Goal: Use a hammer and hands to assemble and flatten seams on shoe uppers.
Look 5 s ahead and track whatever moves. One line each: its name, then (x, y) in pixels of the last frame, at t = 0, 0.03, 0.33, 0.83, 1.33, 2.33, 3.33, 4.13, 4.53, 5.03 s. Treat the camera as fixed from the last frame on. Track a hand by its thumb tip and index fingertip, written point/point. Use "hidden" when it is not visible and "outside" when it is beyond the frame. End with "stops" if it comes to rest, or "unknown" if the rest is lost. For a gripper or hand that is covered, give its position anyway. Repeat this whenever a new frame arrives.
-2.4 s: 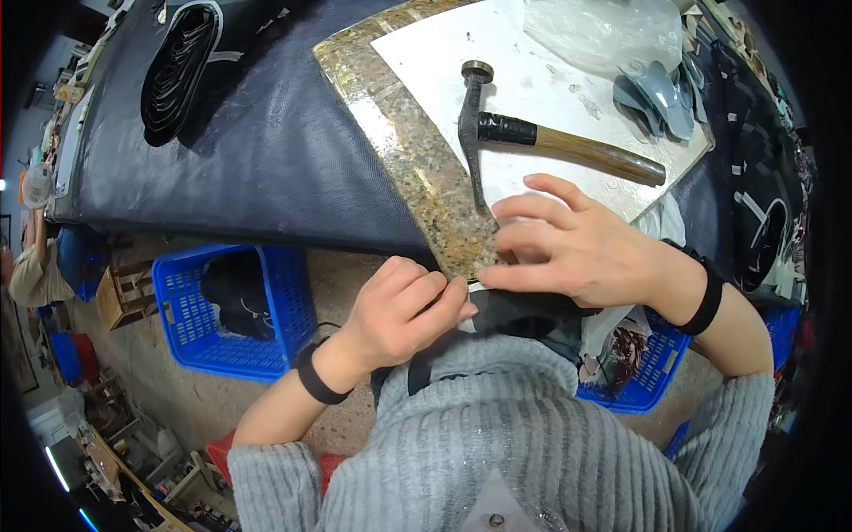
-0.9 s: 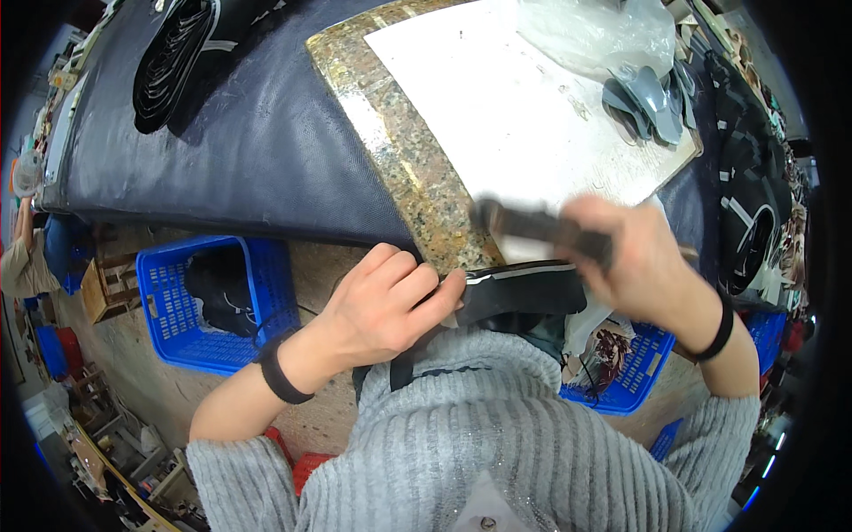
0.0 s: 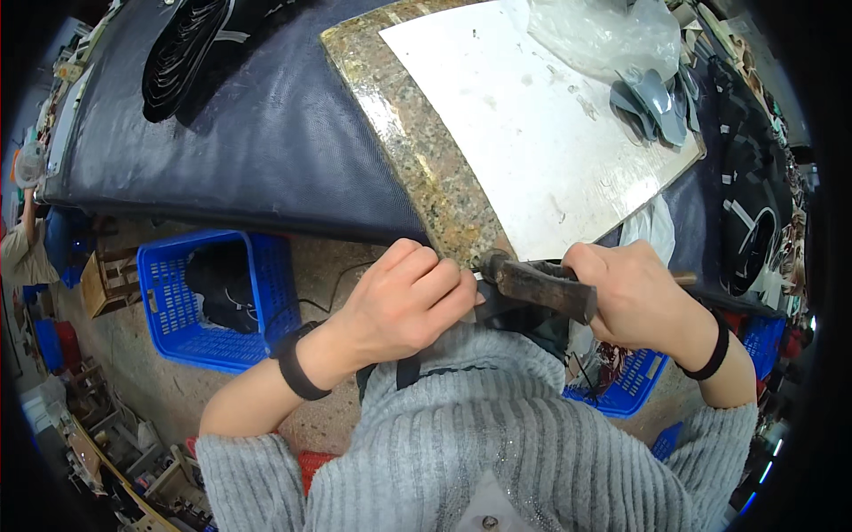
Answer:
left hand: (468, 299)/(463, 286) (469, 299)/(463, 287) (474, 291)/(473, 268) (466, 292)/(469, 270) (461, 293)/(473, 273) (466, 294)/(463, 275) (464, 267)/(482, 256) (466, 260)/(479, 254) (471, 260)/(480, 254) (464, 285)/(477, 268)
right hand: (557, 304)/(584, 276) (558, 302)/(585, 275) (562, 296)/(588, 269) (560, 299)/(588, 271) (569, 292)/(591, 264) (552, 296)/(580, 266) (580, 296)/(597, 267) (571, 296)/(597, 271) stops

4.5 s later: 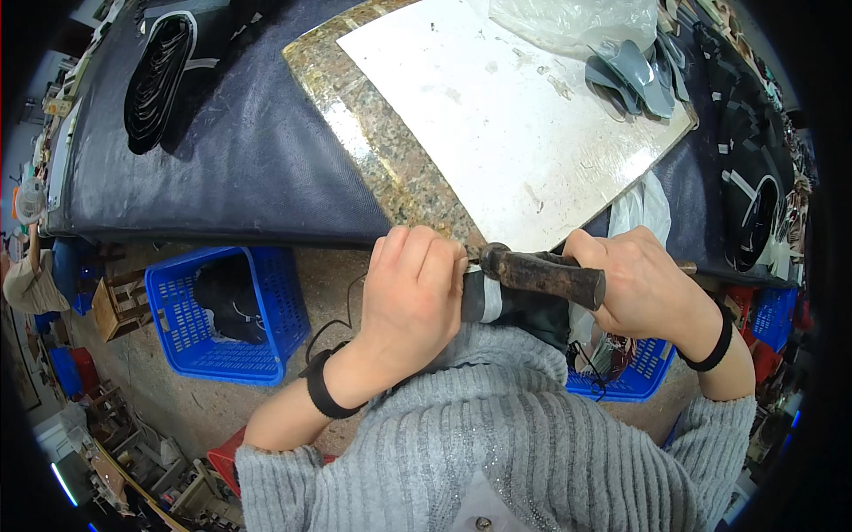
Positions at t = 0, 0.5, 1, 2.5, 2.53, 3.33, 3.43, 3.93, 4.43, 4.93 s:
wooden-handled hammer: (556, 270) (557, 271) (554, 273) (554, 284) (554, 285) (538, 272) (527, 282) (545, 181) stops
black shoe upper with grey tape: (501, 302) (499, 302) (493, 303) (488, 311) (487, 311) (480, 305) (475, 310) (507, 310) (482, 368) (488, 365)
left hand: (452, 263)/(458, 257) (448, 288)/(456, 271) (448, 295)/(456, 272) (445, 306)/(458, 278) (445, 303)/(458, 279) (450, 299)/(449, 284) (449, 302)/(451, 282) (469, 316)/(471, 311) (471, 362)/(472, 365) (468, 345)/(464, 344)
right hand: (559, 294)/(586, 265) (559, 293)/(586, 265) (558, 293)/(589, 264) (559, 306)/(589, 275) (559, 306)/(590, 275) (528, 301)/(562, 263) (528, 302)/(562, 264) (518, 189)/(539, 138) (504, 373)/(506, 354) (503, 351)/(504, 343)

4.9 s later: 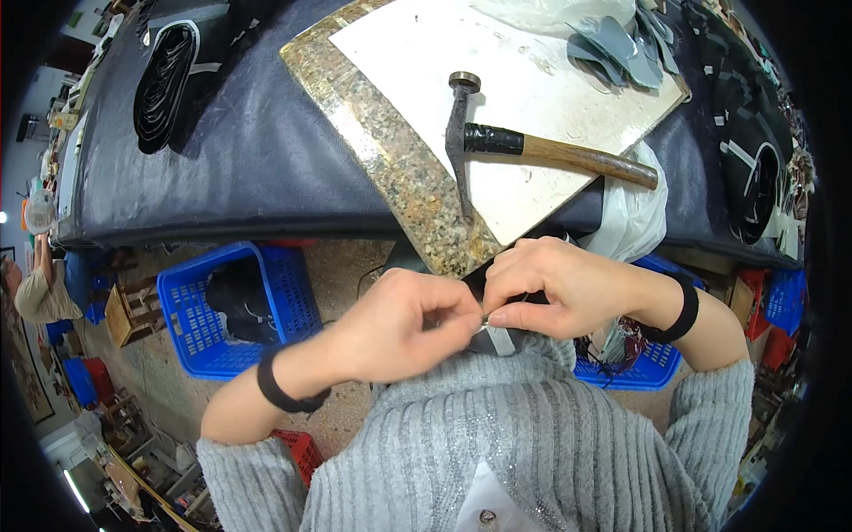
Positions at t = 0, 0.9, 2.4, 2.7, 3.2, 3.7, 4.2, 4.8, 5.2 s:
black shoe upper with grey tape: (487, 338) (490, 334) (286, 314) (337, 251) (437, 261) (453, 297) (463, 299) (478, 316) (489, 306)
left hand: (466, 319)/(462, 318) (469, 319)/(463, 313) (243, 369)/(206, 334) (456, 316)/(460, 239) (378, 204)/(372, 215) (418, 258)/(428, 267) (429, 265)/(436, 273) (448, 268)/(448, 265) (431, 272)/(423, 284)
right hand: (501, 323)/(503, 315) (499, 317)/(506, 313) (484, 305)/(440, 202) (415, 169)/(390, 187) (440, 213)/(449, 219) (457, 236)/(466, 249) (471, 255)/(467, 251) (478, 262)/(478, 264) (481, 251)/(481, 248)

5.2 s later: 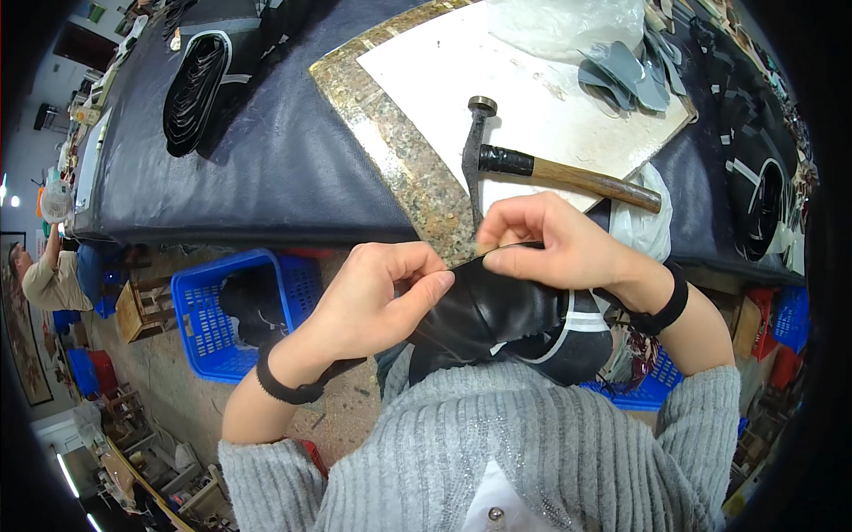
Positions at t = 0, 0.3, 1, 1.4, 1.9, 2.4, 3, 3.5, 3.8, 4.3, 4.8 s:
black shoe upper with grey tape: (499, 317) (498, 308) (506, 301) (512, 306) (506, 313) (502, 302) (501, 301) (493, 305) (450, 266) (450, 317) (404, 327)
left hand: (446, 283)/(438, 295) (440, 276)/(439, 290) (460, 256)/(455, 254) (465, 260)/(459, 270) (465, 269)/(464, 281) (438, 251)/(429, 262) (446, 246)/(429, 264) (427, 277)/(423, 269) (398, 289)/(400, 279) (391, 273)/(397, 257) (389, 311)/(405, 319)
right hand: (493, 265)/(493, 263) (494, 255)/(500, 262) (515, 245)/(508, 246) (497, 257)/(503, 258) (492, 262)/(492, 267) (518, 242)/(526, 249) (510, 230)/(531, 234) (510, 256)/(513, 249) (508, 259)/(509, 236) (540, 298)/(495, 164) (421, 394)/(411, 315)

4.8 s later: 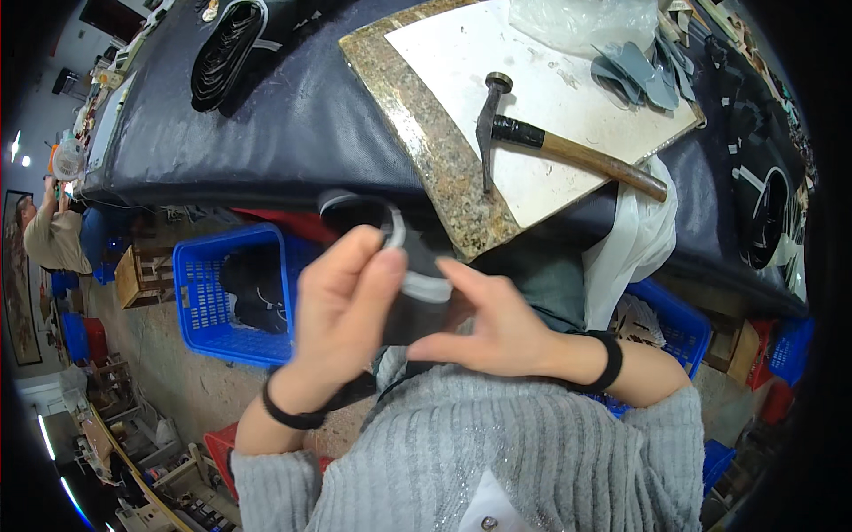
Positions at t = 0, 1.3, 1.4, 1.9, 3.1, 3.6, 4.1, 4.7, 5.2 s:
wooden-handled hammer: (547, 141) (585, 208) (576, 209) (546, 185) (578, 89) (567, 99) stops
black shoe upper with grey tape: (406, 279) (478, 229) (479, 228) (470, 219) (496, 230) (694, 381) hidden hidden (700, 57)
left hand: (393, 253)/(409, 267) (480, 276)/(490, 245) (480, 274)/(490, 242) (480, 275)/(489, 240) (471, 263)/(426, 181) (502, 448)/(488, 258) (750, 260)/(715, 232) outside outside
right hand: (417, 356)/(413, 276) (567, 232)/(575, 208) (567, 232)/(575, 208) (531, 213)/(559, 193) (548, 102)/(573, 91) (606, 399)/(592, 352) (759, 411)/(764, 404) (719, 93)/(722, 92) (694, 99)/(695, 99)

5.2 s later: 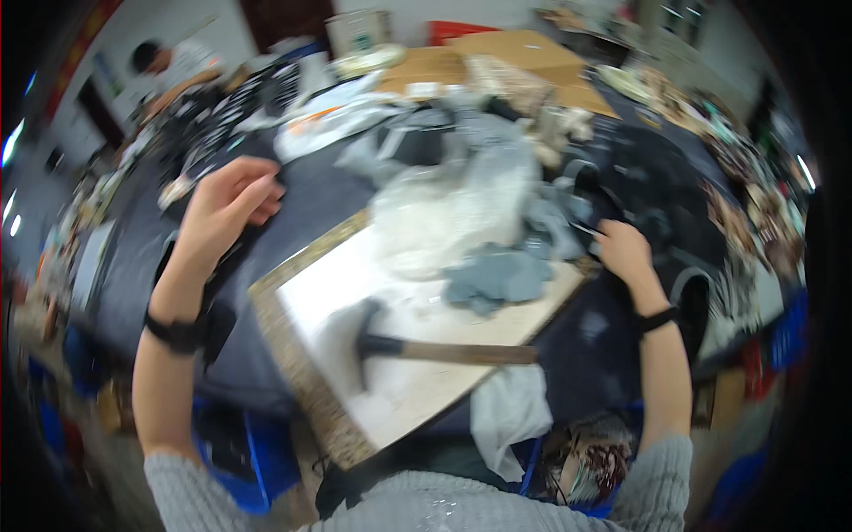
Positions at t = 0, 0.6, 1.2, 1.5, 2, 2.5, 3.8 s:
black shoe upper with grey tape: (592, 206) (502, 204) stops
black shoe upper with grey tape: hidden (202, 235) (144, 250) (259, 229) (281, 213) (311, 206) (311, 206)
black shoe upper with grey tape: (419, 137) (419, 137) (419, 137) (419, 137) (443, 124) (364, 273) (336, 337)
left hand: (274, 177)/(282, 170) (204, 225)/(204, 230) (131, 238)/(139, 236) (222, 200)/(226, 219) (267, 179)/(277, 198) (323, 302)/(313, 288) (323, 413)/(317, 411)
right hand: (601, 238)/(605, 235) (502, 263)/(497, 228) (258, 306)/(254, 242) (310, 268)/(321, 226) (481, 142)/(477, 125) (349, 304)/(353, 281) (351, 422)/(349, 414)

